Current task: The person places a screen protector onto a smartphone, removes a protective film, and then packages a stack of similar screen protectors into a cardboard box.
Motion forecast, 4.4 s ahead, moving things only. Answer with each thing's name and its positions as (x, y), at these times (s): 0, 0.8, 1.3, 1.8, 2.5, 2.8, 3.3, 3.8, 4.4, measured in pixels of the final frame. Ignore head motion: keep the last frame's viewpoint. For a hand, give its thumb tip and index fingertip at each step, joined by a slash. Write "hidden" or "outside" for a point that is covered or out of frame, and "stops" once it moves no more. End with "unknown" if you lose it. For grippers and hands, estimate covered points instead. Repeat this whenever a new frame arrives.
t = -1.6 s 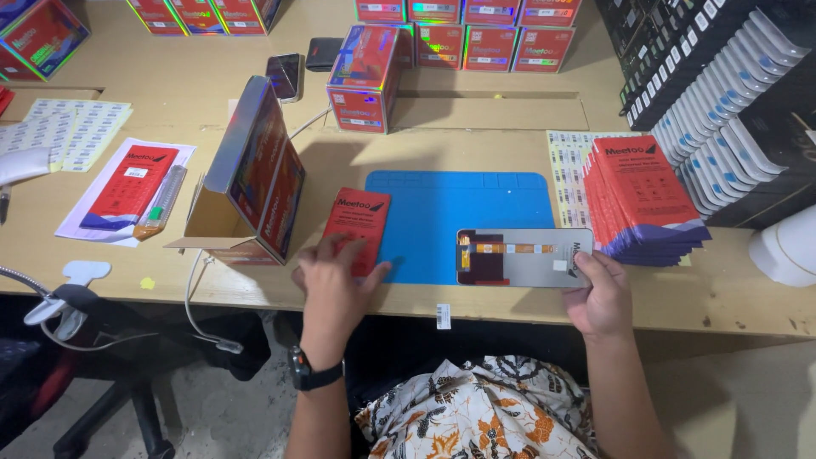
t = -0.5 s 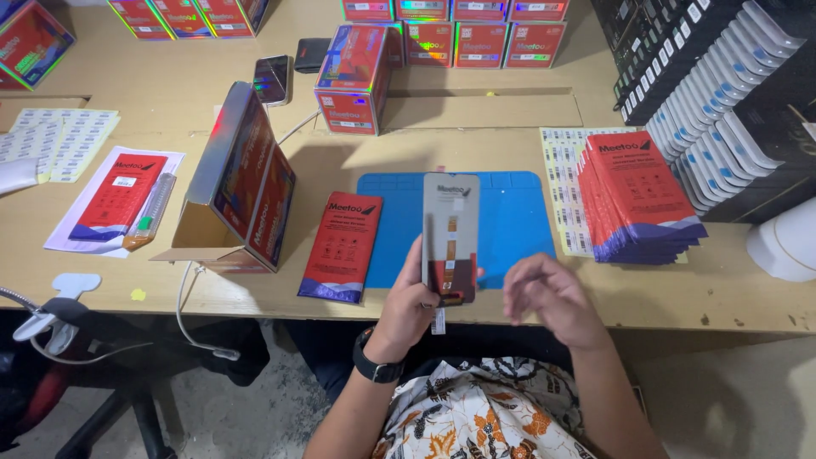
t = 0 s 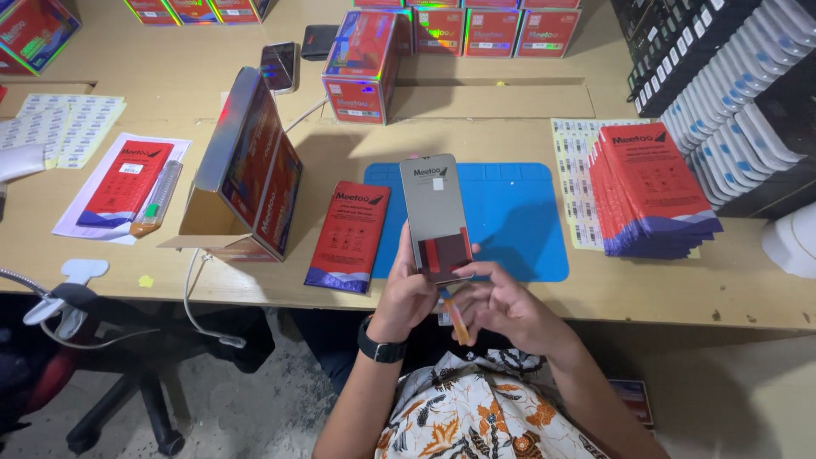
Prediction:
phone display panel with orange flex cable: (436, 219) (436, 217) (436, 219) (439, 220) (447, 221) (441, 219) (417, 210) (414, 210) (439, 219)
left hand: (437, 291)/(426, 206) (446, 292)/(428, 202) (444, 292)/(425, 202) (431, 288)/(428, 203) (432, 279)/(436, 203) (429, 276)/(431, 199) (421, 265)/(401, 193) (424, 262)/(396, 192) (448, 297)/(430, 203)
right hand: (475, 317)/(458, 276) (477, 311)/(451, 290) (477, 312)/(450, 289) (475, 309)/(453, 286) (475, 318)/(451, 294) (474, 317)/(449, 291) (475, 316)/(453, 303) (478, 351)/(459, 322) (470, 328)/(462, 303)

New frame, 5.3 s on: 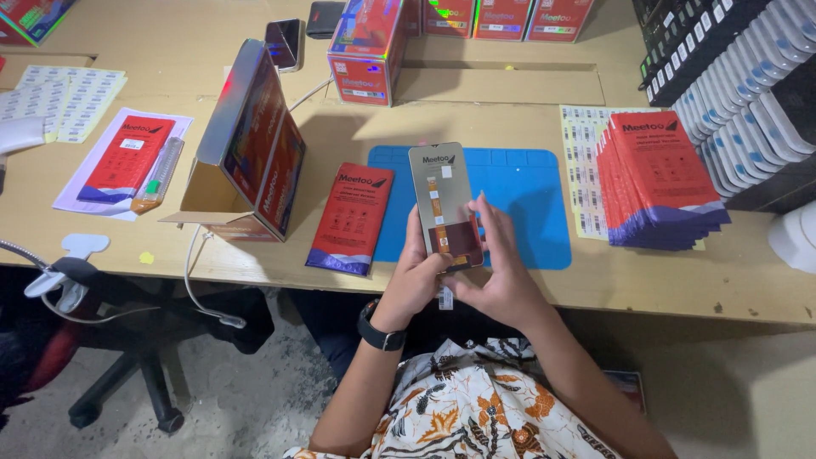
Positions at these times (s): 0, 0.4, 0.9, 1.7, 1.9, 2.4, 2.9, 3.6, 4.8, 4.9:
phone display panel with orange flex cable: (445, 207) (447, 206) (445, 203) (445, 204) (451, 205) (492, 237) (503, 265) (495, 242) (520, 240) (519, 242)
left hand: (449, 255)/(430, 191) (450, 255)/(433, 186) (448, 253)/(425, 189) (440, 257)/(432, 201) (444, 260)/(440, 198) (457, 284)/(477, 221) (452, 298)/(498, 242) (454, 289)/(485, 225) (520, 309)/(551, 282) (525, 313)/(552, 295)
right hand: (444, 279)/(477, 194) (447, 275)/(479, 198) (452, 278)/(478, 201) (470, 273)/(475, 253) (473, 277)/(476, 264) (499, 262)/(507, 255) (580, 242)/(578, 238) (535, 243)/(557, 200) (526, 247)/(505, 198) (520, 250)/(503, 200)

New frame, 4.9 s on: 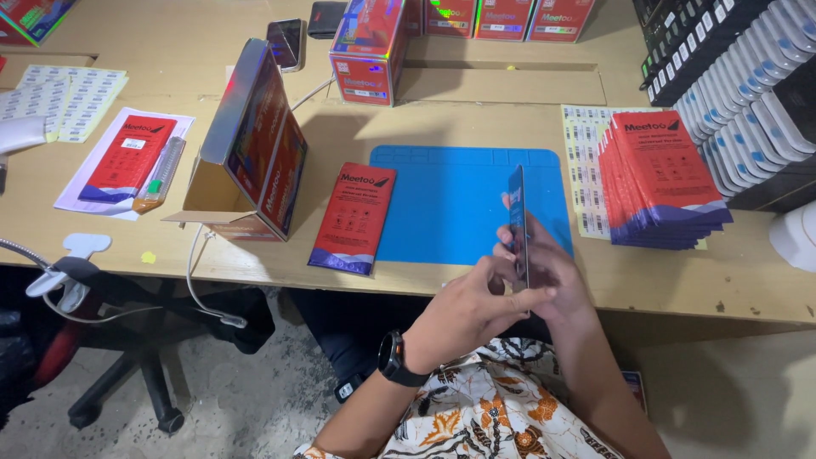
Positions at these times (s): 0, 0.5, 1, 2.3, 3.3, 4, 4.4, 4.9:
phone display panel with orange flex cable: (520, 238) (512, 246) (493, 292) (508, 262) (522, 233) (492, 226) (488, 230) (480, 213)
clear printed protective film: hidden hidden hidden hidden hidden (492, 226) (488, 230) (467, 224)
left hand: (526, 310)/(553, 292) (528, 328)/(543, 318) (494, 297)/(499, 292) (488, 284)/(493, 278) (456, 257)/(467, 253) (446, 269)/(442, 253) (451, 289)/(453, 244) (451, 280)/(449, 236)
right hand: (521, 247)/(504, 198) (511, 265)/(496, 198) (498, 308)/(477, 236) (500, 279)/(509, 208) (581, 231)/(560, 186) (571, 222)/(574, 212) (560, 205)/(560, 207) (467, 243)/(465, 251)

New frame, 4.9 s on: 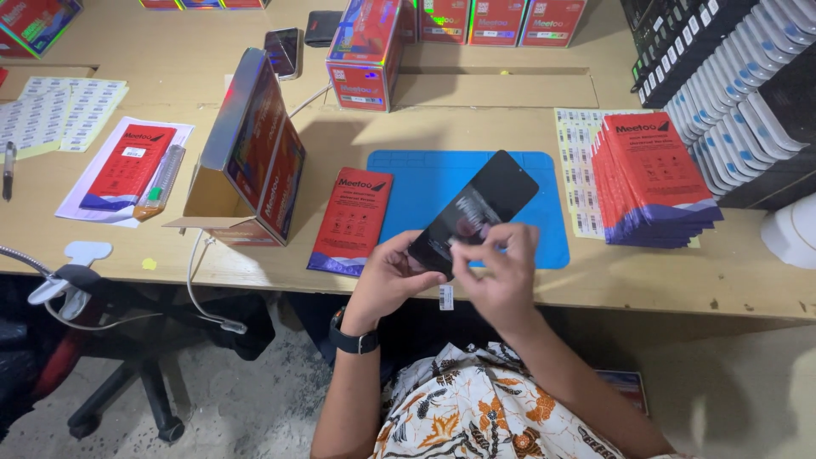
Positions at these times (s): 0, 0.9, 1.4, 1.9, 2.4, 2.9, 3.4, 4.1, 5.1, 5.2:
phone display panel with orange flex cable: (474, 215) (466, 207) (482, 227) (481, 221) (482, 227) (482, 227) (482, 227) (482, 240) (476, 257) (477, 259)
clear printed protective film: (462, 227) (485, 261) (489, 250) (483, 260) (482, 263) (484, 258) (485, 254) (486, 242) (480, 257) (480, 259)
left hand: (446, 282)/(444, 239) (430, 269)/(428, 232) (428, 271)/(433, 229) (423, 252)/(420, 207) (425, 252)/(422, 204) (424, 255)/(422, 208) (422, 256)/(421, 210) (420, 261)/(425, 215) (417, 277)/(439, 235) (418, 273)/(441, 236)
right hand: (461, 245)/(460, 253) (557, 272)/(558, 270) (569, 255)/(572, 259) (553, 271)/(555, 275) (549, 278)/(552, 280) (554, 272)/(557, 275) (553, 269)/(557, 270) (560, 252)/(561, 247) (552, 262)/(552, 262) (552, 260)/(553, 262)

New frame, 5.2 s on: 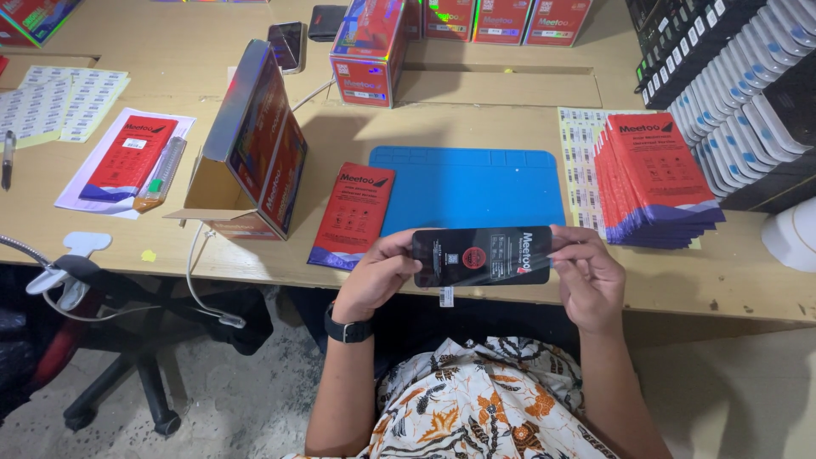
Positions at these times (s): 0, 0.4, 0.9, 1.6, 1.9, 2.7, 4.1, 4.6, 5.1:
phone display panel with orange flex cable: (482, 256) (484, 258) (488, 259) (491, 264) (492, 265) (495, 264) (488, 259) (479, 228) (452, 195)
clear printed protective film: (486, 256) (488, 256) (491, 249) (493, 255) (492, 256) (495, 259) (493, 261) (481, 227) (454, 195)
left hand: (423, 269)/(447, 232) (425, 257)/(442, 243) (422, 252)/(435, 245) (425, 254)/(442, 242) (425, 251)/(442, 244) (428, 253)/(445, 243) (432, 258)/(444, 251) (431, 242)/(443, 233) (432, 247)/(423, 223)
right hand: (557, 259)/(559, 260) (561, 253)/(560, 255) (570, 247)/(570, 247) (569, 258)/(573, 260) (570, 262)/(572, 264) (572, 262)/(573, 264) (572, 269)/(575, 269) (579, 262)/(582, 257) (496, 289)/(483, 248)

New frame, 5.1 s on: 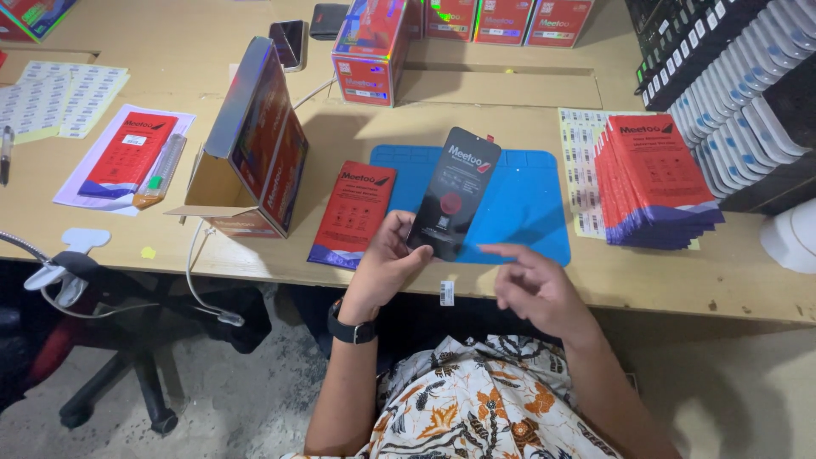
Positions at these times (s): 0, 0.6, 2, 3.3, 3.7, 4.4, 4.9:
phone display panel with orange flex cable: (454, 195) (462, 201) (471, 209) (473, 226) (472, 227) (474, 224) (463, 185)
clear printed protective film: (455, 195) (463, 201) (471, 209) (473, 226) (472, 227) (474, 224) (463, 185)
left hand: (433, 247)/(424, 223) (436, 253)/(426, 231) (437, 262)/(430, 235) (448, 284)/(441, 253) (451, 287)/(441, 253) (449, 279)/(441, 248) (464, 251)/(443, 226)
right hand: (497, 289)/(484, 248) (479, 256)/(468, 205) (491, 231)/(478, 223) (486, 222)/(495, 248) (473, 228)/(495, 246) (465, 251)/(488, 237) (448, 230)/(457, 220)

